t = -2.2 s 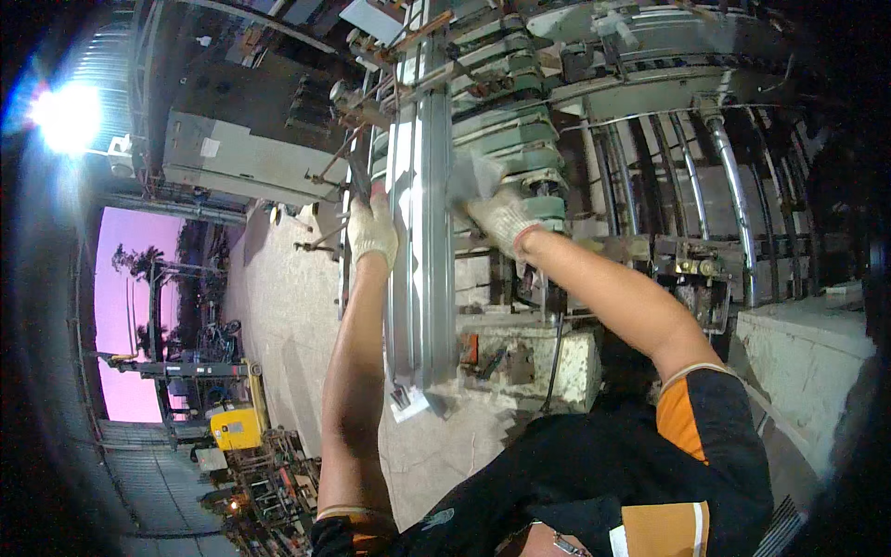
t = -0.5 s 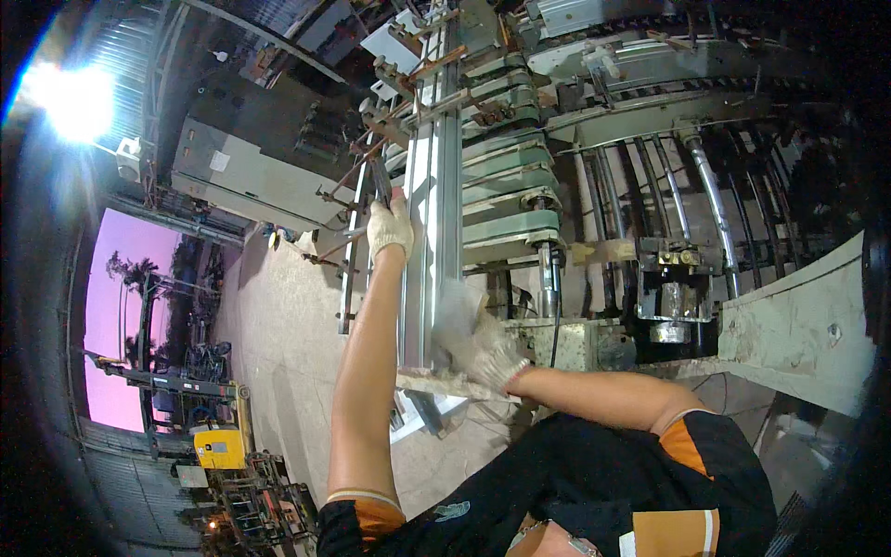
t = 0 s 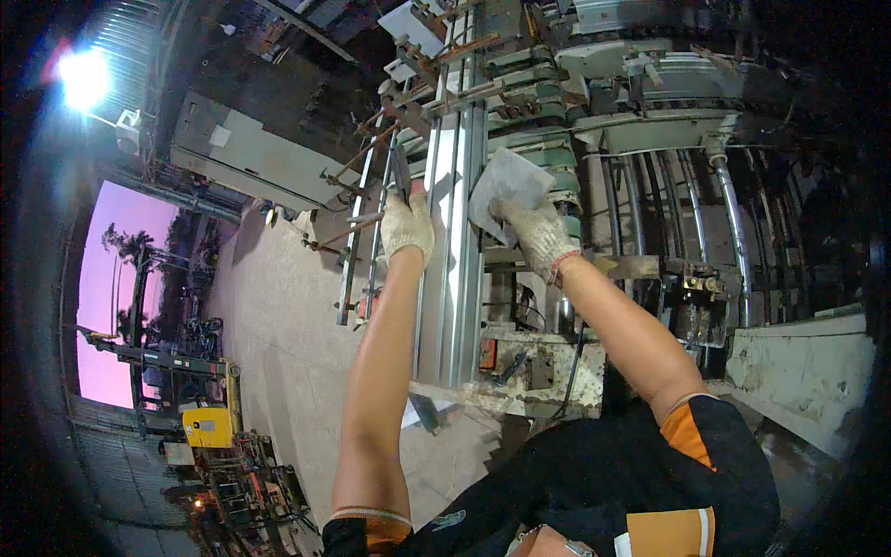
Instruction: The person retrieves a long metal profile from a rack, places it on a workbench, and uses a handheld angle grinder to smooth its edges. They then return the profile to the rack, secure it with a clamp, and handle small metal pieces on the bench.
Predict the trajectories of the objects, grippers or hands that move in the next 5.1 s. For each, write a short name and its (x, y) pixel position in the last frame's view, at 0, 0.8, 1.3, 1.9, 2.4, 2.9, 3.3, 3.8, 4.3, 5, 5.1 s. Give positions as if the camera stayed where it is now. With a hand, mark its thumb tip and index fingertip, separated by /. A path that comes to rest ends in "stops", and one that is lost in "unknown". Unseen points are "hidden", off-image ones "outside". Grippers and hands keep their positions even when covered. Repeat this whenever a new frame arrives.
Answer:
grey and orange sanding block: (508, 188) (488, 267) (505, 106) (512, 138) (458, 158) (465, 251) (465, 199) (501, 184) (448, 219) (437, 259) (426, 261)
flat dark metal file: (401, 173) (399, 174) (404, 175) (419, 171) (310, 258) (373, 314) (381, 323) (384, 361) (364, 329) (361, 339) (349, 355)
left hand: (416, 184)/(402, 199) (415, 188)/(401, 199) (419, 191)/(402, 202) (436, 180)/(429, 196) (327, 266)/(348, 260) (358, 337)/(362, 329) (368, 349)/(359, 332) (368, 371)/(361, 361) (354, 348)/(361, 339) (356, 350)/(379, 337) (354, 359)/(366, 347)
right hand: (488, 214)/(502, 218) (470, 299)/(482, 277) (486, 118)/(485, 123) (504, 162)/(509, 159) (477, 176)/(462, 142) (476, 263)/(455, 233) (471, 211)/(462, 194) (508, 194)/(506, 183) (456, 225)/(445, 210) (463, 270)/(424, 249) (448, 276)/(419, 250)

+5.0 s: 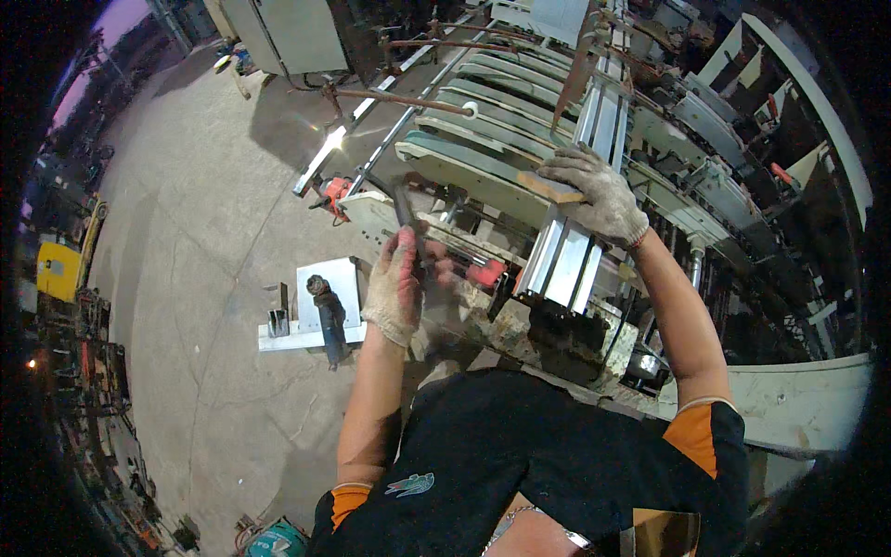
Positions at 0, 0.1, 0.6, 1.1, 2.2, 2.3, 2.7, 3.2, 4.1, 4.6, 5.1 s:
grey and orange sanding block: (551, 187) (549, 182) (552, 178) (567, 180) (582, 157) (574, 152) (571, 157) (575, 126) (555, 163) (561, 157) (611, 216)
flat dark metal file: (406, 219) (375, 231) (262, 320) (370, 325) hidden hidden (345, 321) stops
left hand: (405, 230)/(423, 228) (395, 240)/(395, 233) (276, 314)/(272, 321) (381, 339)/(368, 338) (375, 317)/(358, 317) (365, 297)/(345, 297) (411, 243)/(391, 215) (488, 272)/(484, 238) (447, 379)/(430, 346) (364, 494)/(356, 498) (280, 360)/(276, 363)
right hand: (569, 212)/(548, 171) (562, 208)/(550, 168) (565, 194)/(553, 162) (579, 187)/(564, 160) (596, 170)/(583, 141) (587, 167)/(574, 135) (580, 182)/(576, 139) (581, 148)/(591, 112) (558, 178)/(565, 144) (565, 173)/(570, 137) (612, 216)/(616, 180)

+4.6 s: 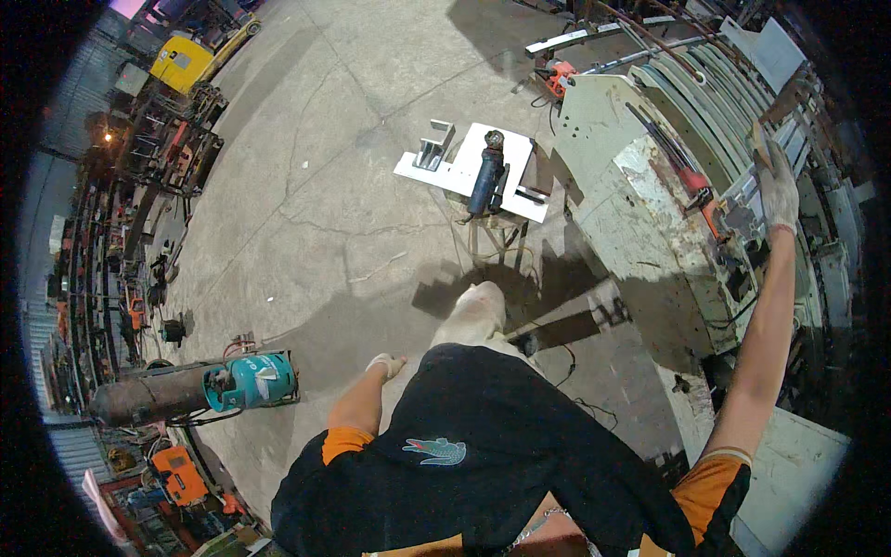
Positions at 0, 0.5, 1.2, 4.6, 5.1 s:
grey and orange sanding block: (762, 145) (780, 208) (809, 225) hidden hidden
left hand: (406, 358)/(391, 360) (415, 188)/(402, 193) (440, 173)/(439, 175) (438, 193)/(425, 189) (455, 165)/(441, 165)
right hand: (761, 157)/(771, 136) (782, 206)/(790, 185) (798, 225)/(812, 220) unknown

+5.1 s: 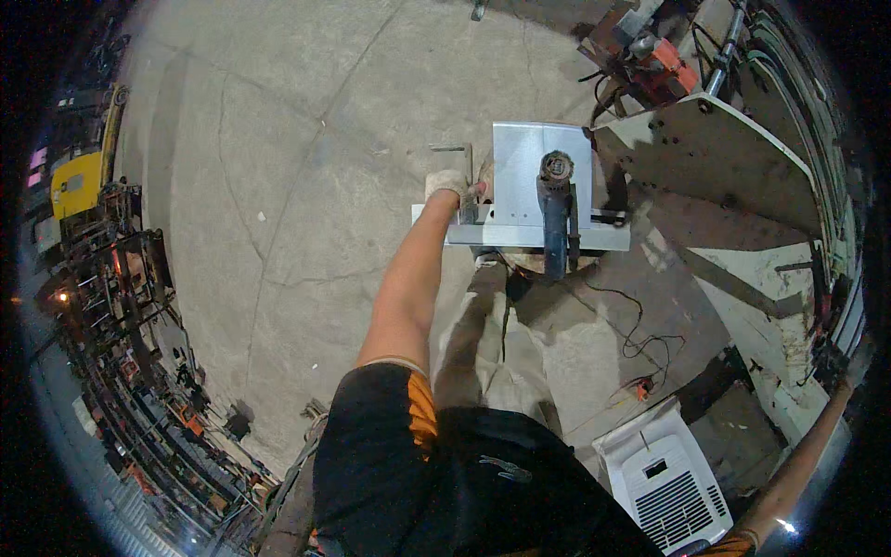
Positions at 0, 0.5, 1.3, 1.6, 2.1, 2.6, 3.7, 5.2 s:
grey and orange sanding block: hidden hidden (451, 187) (439, 203) (440, 198) (439, 203) (443, 194) (446, 182)
left hand: (484, 188)/(459, 187) (462, 194)/(441, 185) (462, 240)/(449, 219) (459, 249)/(451, 233) (446, 221)/(428, 171) (423, 216)/(435, 195) (443, 212)/(455, 200) (480, 197)/(468, 178)

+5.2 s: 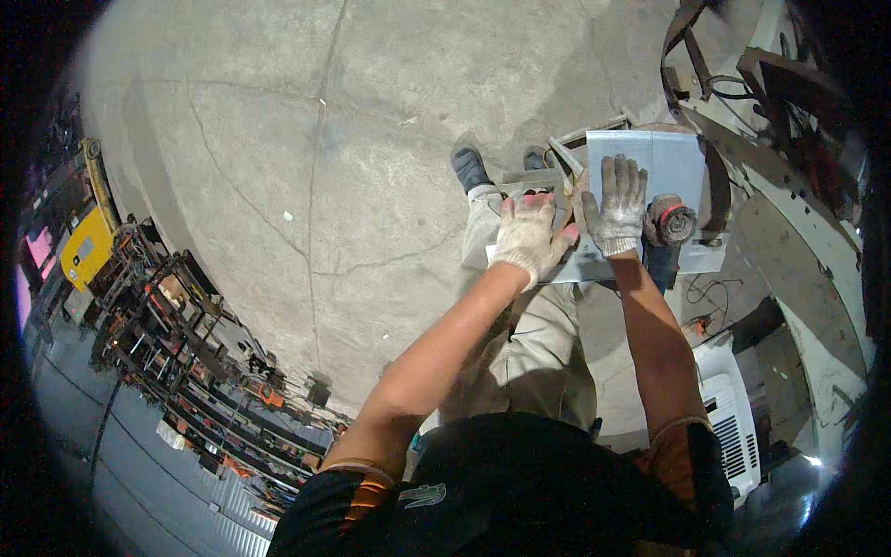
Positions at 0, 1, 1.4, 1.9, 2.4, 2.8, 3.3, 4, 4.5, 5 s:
grey and orange sanding block: (521, 206) (511, 217) (510, 212) (505, 222) (506, 214) (517, 214) (520, 202) (527, 200) stops
left hand: (569, 230)/(547, 194) (554, 226)/(550, 215) (550, 223)/(553, 209) (549, 228)/(551, 211) (546, 229)/(551, 207) (555, 220)/(553, 208) (558, 213)/(554, 203) (555, 203)/(553, 202) (556, 211)/(553, 202) (556, 217)/(552, 205)

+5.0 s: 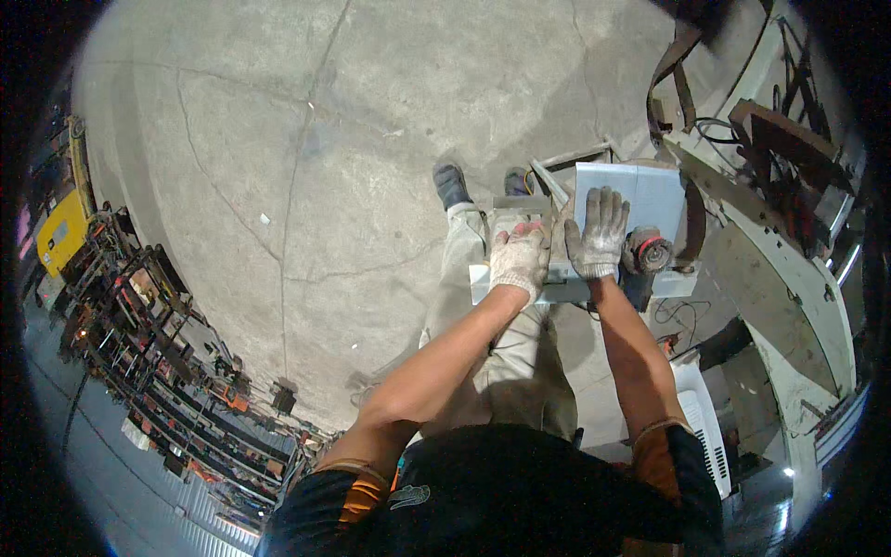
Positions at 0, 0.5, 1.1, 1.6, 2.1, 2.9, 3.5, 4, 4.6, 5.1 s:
grey and orange sanding block: (515, 223) (516, 223) (504, 222) (502, 218) (496, 215) (480, 206) (477, 192) (467, 202) (479, 192) (472, 207)
left hand: (538, 241)/(534, 228) (533, 228)/(533, 220) (521, 226)/(518, 215) (518, 223)/(516, 211) (509, 224)/(506, 212) (457, 197)/(478, 192) (473, 196)/(470, 184) (453, 193)/(460, 185) (466, 188)/(473, 178) (460, 191)/(474, 184)
right hand: (570, 221)/(594, 190) (566, 223)/(590, 189) (558, 223)/(583, 189) (553, 222)/(579, 188) stops

